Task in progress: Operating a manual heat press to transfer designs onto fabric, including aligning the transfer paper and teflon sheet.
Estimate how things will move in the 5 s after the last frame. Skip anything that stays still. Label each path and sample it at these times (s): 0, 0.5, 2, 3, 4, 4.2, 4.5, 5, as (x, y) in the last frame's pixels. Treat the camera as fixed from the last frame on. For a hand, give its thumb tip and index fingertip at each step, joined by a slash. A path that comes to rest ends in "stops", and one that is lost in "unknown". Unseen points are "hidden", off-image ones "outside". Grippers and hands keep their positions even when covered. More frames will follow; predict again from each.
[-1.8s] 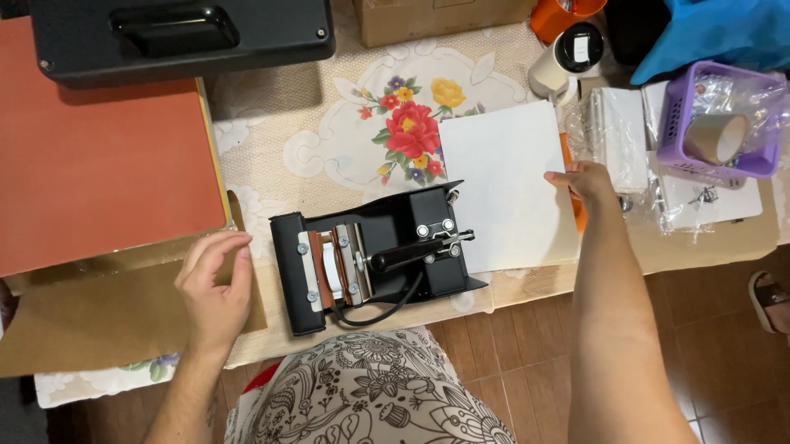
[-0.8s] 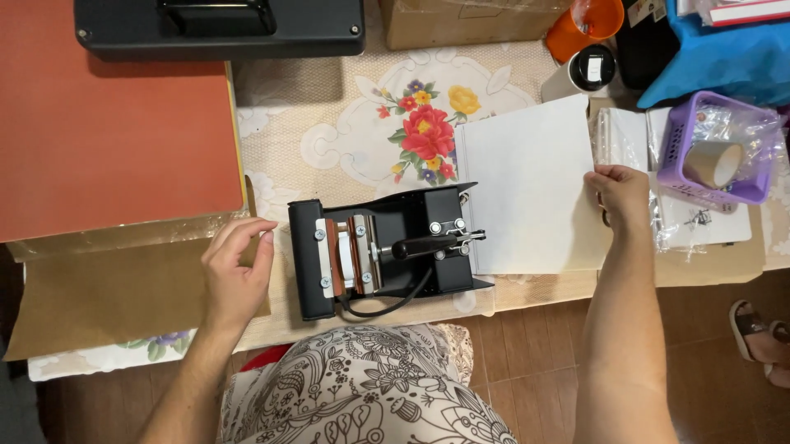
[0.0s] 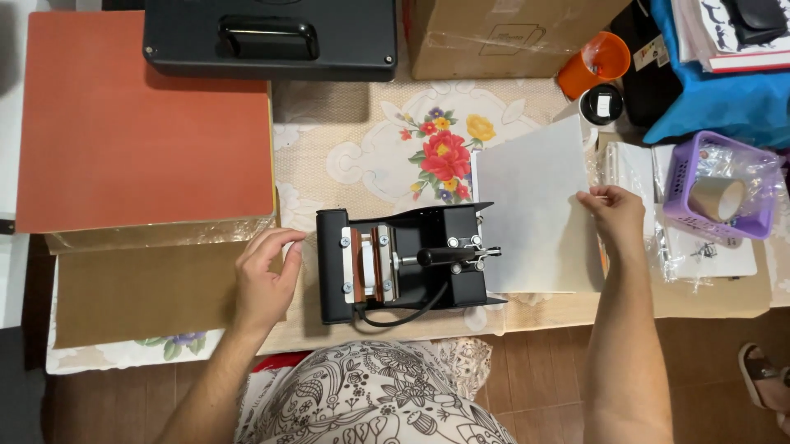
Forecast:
white paper sheet: (538, 207) (502, 106) outside outside stops
brown teflon sheet: (160, 290) (160, 290) (160, 290) (158, 278) (137, 226) (182, 225) (168, 227) (143, 199)
left hand: (295, 245)/(304, 237) (253, 233)/(264, 222) (95, 172)/(94, 161) (95, 258)/(106, 254) (36, 121)/outside outside (48, 258)/(56, 256) (17, 205)/(28, 198)
right hand: (580, 193)/(590, 195) (586, 126)/(598, 143) (233, 276)/(240, 268) (265, 261)/(285, 233) (270, 252)/(299, 242) (281, 266)/(309, 247) (289, 254)/(302, 251) (288, 195)/(299, 188)

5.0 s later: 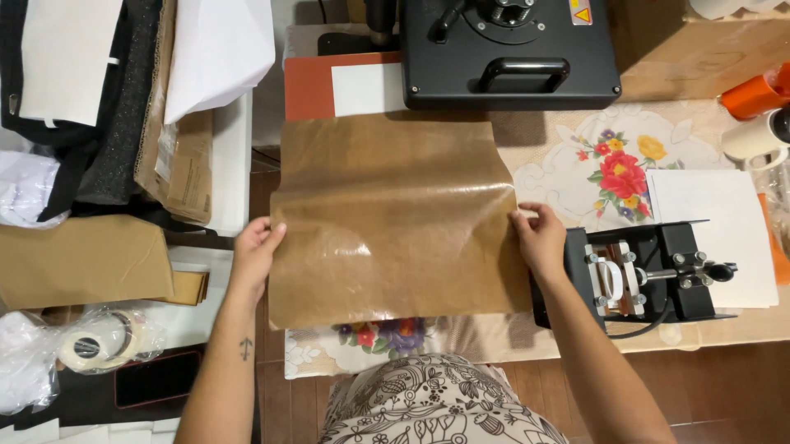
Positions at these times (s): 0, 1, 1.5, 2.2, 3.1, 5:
brown teflon sheet: (397, 222) (397, 161) (389, 151) (387, 152) (345, 163) hidden
black heat press upper platen with lever: (509, 31) (509, 31) (509, 31) (506, 34) (484, 87) (391, 134)
left hand: (282, 228)/(283, 222) (299, 222)/(296, 220) (302, 216)/(290, 221) (352, 254)/(335, 224) (397, 165)/(400, 166) (289, 102)/(268, 79)
right hand: (515, 216)/(521, 210) (511, 220)/(526, 198) (512, 206)/(527, 189) (532, 65)/(547, 54) (445, 153)/(460, 128) (340, 84)/(406, 18)

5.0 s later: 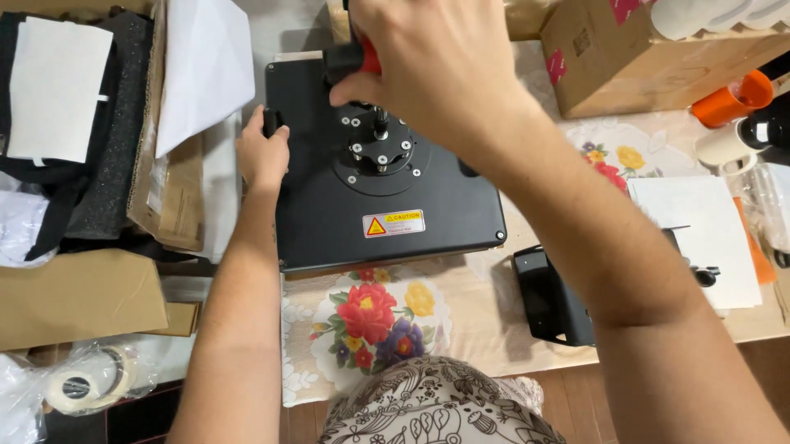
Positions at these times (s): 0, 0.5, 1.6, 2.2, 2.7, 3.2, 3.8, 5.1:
left hand: (280, 129)/(258, 108) (286, 134)/(264, 118) (288, 133)/(275, 136) stops
right hand: (333, 116)/(395, 53) (389, 236)/(396, 227) (387, 209)/(402, 226) (392, 212)/(400, 227) (387, 209)/(402, 229) (385, 212)/(403, 232) (385, 216)/(404, 231) (391, 224)/(399, 225)

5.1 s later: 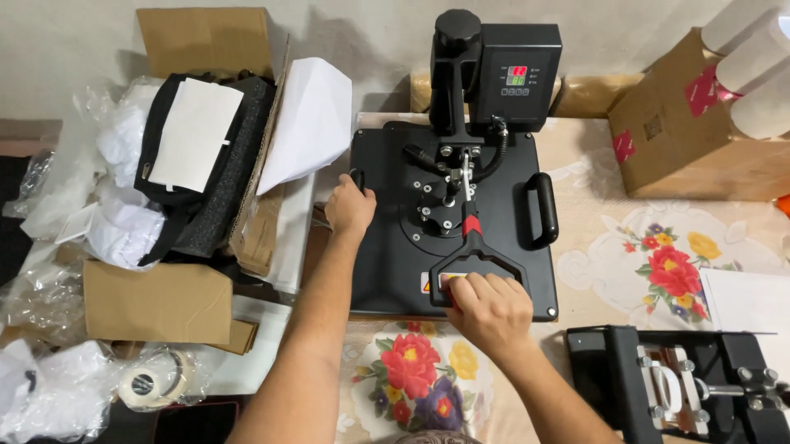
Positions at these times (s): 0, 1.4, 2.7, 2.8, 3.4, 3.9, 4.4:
right hand: (453, 289)/(460, 291) (448, 298)/(445, 267) (450, 298)/(445, 269) (449, 290)/(446, 267) (450, 284)/(445, 258) stops

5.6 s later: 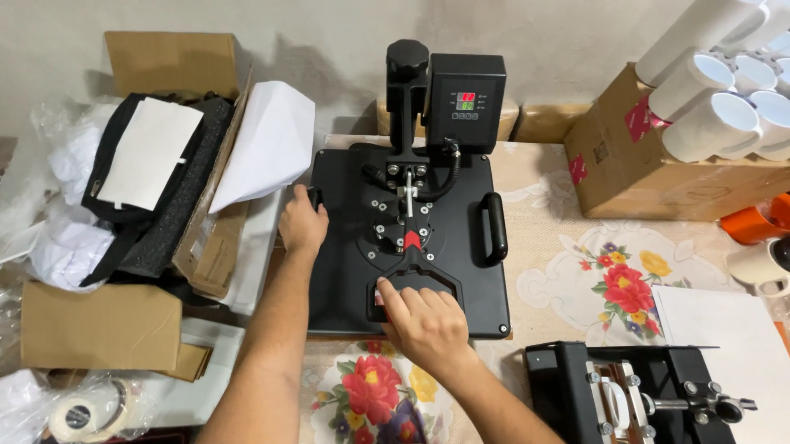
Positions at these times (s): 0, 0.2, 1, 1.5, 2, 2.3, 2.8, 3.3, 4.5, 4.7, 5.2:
right hand: (384, 296)/(383, 282) (383, 297)/(383, 281) (386, 298)/(385, 284) (385, 299)/(384, 282) (386, 298)/(384, 273) (384, 296)/(385, 283) (383, 300)/(385, 281) (385, 310)/(385, 282) (385, 313)/(385, 286) (384, 298)/(385, 284) (383, 314)/(384, 284)

